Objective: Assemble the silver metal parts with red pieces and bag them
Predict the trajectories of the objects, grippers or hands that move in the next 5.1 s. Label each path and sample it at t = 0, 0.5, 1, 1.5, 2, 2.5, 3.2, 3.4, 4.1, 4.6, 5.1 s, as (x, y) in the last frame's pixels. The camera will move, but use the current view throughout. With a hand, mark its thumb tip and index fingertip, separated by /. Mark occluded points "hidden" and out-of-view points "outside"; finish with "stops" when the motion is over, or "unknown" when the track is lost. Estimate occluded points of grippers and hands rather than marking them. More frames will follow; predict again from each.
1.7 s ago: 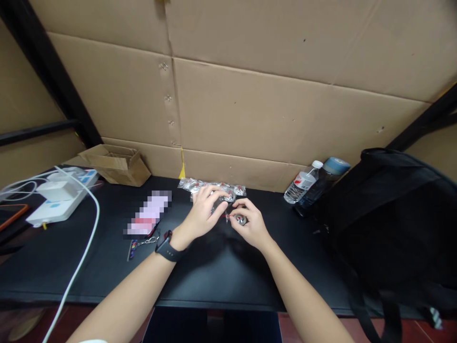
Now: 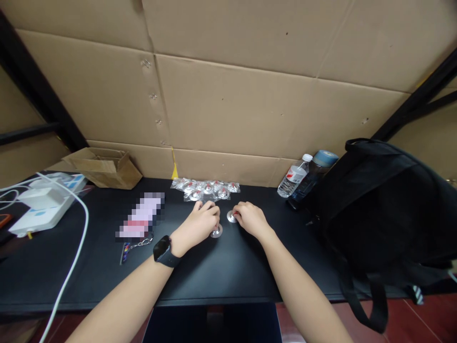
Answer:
silver metal disc with red piece: (217, 231) (217, 199) (220, 201) (223, 202) (229, 201) (234, 202) (236, 217) (233, 217) (225, 212) (222, 208) (220, 208)
silver metal disc with red piece: (231, 217) (242, 192) (228, 201) (227, 202) (231, 201) (236, 203) (238, 217) (235, 217) (227, 211) (224, 207) (221, 208)
left hand: (217, 223)/(216, 228) (212, 199)/(212, 200) (217, 199)/(218, 202) (220, 202)/(220, 204) (216, 201)/(214, 192) (217, 226)/(221, 218) (218, 235)/(232, 232) (218, 237)/(232, 234) (215, 237)/(228, 238) (203, 234)/(222, 238) (208, 216)/(214, 212)
right hand: (237, 215)/(235, 217) (246, 193)/(244, 195) (233, 202)/(232, 203) (229, 204)/(229, 204) (233, 201)/(232, 191) (233, 208)/(231, 196) (236, 224)/(232, 215) (233, 224)/(230, 215) (227, 217)/(228, 208) (225, 213)/(226, 206) (229, 217)/(225, 211)

